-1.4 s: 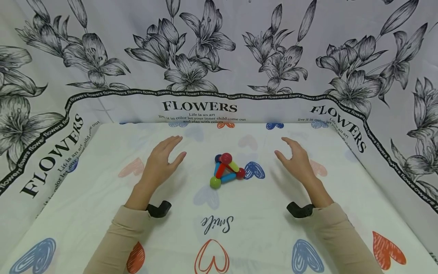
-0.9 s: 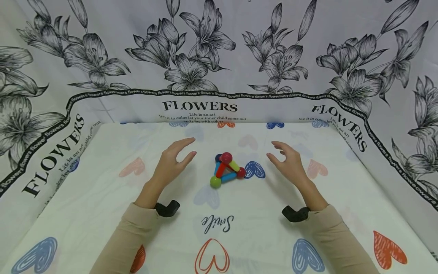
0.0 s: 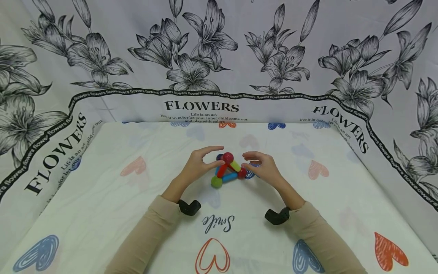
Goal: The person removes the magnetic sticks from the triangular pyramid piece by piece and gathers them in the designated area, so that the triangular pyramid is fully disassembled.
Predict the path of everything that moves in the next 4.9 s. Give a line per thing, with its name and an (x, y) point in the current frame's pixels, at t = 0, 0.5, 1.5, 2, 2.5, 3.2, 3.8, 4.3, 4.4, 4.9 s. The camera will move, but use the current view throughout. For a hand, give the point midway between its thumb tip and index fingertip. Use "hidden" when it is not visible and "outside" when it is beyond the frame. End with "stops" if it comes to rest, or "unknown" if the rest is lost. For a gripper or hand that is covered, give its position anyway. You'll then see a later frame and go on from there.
pinkish-red magnetic ball: (228, 158) (228, 158) (228, 160) (226, 160) (219, 159) (212, 161) (204, 161) (200, 163) (199, 163) (195, 166)
red magnetic stick: (222, 170) (222, 172) (223, 174) (222, 174) (219, 174) (216, 174) (211, 174) (209, 175) stops
yellow-green magnetic stick: (235, 166) (234, 164) (235, 164) (236, 164) (240, 164) (246, 165) (249, 167) (251, 169) stops
left hand: (219, 156) (223, 157) (226, 161) (224, 161) (217, 160) (209, 161) (202, 162) (197, 164) (196, 165) (192, 168)
right hand: (238, 160) (228, 162) (226, 164) (228, 163) (233, 162) (242, 162) (246, 165) (249, 168) (249, 168) (250, 172)

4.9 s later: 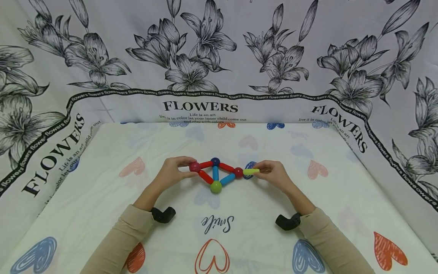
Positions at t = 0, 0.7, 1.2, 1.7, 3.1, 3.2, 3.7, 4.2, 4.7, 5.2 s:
yellow-green magnetic stick: (251, 172) (252, 174) (253, 175) (257, 177) stops
right hand: (249, 172) (251, 176) (252, 178) (256, 179) (226, 163) (222, 162) (210, 161) (201, 165) (201, 170) (201, 170)

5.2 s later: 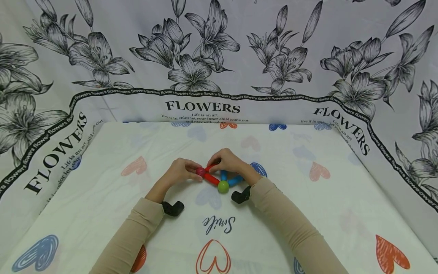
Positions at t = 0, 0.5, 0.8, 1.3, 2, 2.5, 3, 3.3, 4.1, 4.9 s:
magnetic stick-and-ball structure: (231, 177) (232, 175) (232, 176) (232, 178) (238, 168) (238, 169) (239, 168) stops
pinkish-red magnetic ball: (201, 172) (201, 172) (201, 172) (201, 172) (201, 172) (201, 172) (200, 173) (200, 173) (198, 164) (204, 149)
right hand: (202, 170) (203, 166) (205, 163) (205, 167) (200, 174) (201, 176) (201, 178) (201, 179) (204, 181) (205, 181)

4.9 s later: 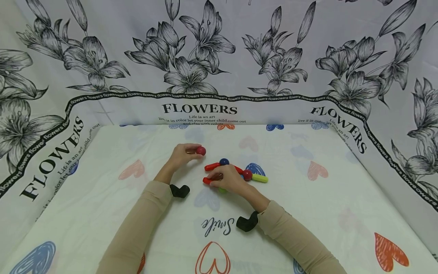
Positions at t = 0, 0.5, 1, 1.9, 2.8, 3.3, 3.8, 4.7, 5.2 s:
magnetic stick-and-ball structure: (236, 169) (236, 169) (236, 169) (236, 169) (236, 169) (236, 169) (230, 179) stops
left hand: (196, 151) (201, 145) (204, 145) (203, 146) (199, 152) (206, 160) (209, 169) (209, 170) (203, 169)
right hand: (203, 183) (203, 183) (203, 182) (206, 179) (221, 159) (219, 161) (218, 163) stops

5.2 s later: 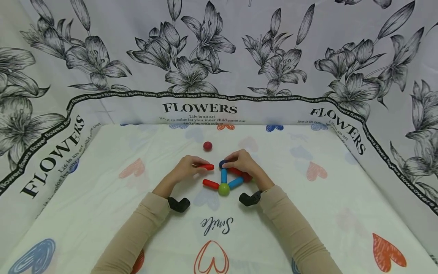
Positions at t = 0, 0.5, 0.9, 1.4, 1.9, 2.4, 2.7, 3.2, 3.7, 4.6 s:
red magnetic stick: (207, 167) (198, 166) (189, 163) (181, 162) (172, 162) (168, 162) stops
left hand: (203, 168) (194, 167) (185, 166) (176, 164) (168, 163) (163, 164) (162, 163) (163, 162) (163, 160) (178, 168)

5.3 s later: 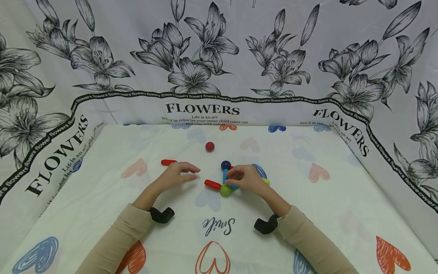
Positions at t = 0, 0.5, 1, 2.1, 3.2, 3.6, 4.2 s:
red magnetic stick: (213, 185) (213, 185) (213, 185) (212, 186) (184, 176) (174, 173) (167, 171)
left hand: (193, 175) (204, 181) (211, 186) (209, 188) (181, 179) (171, 176) (163, 173)
right hand: (221, 181) (218, 189) stops

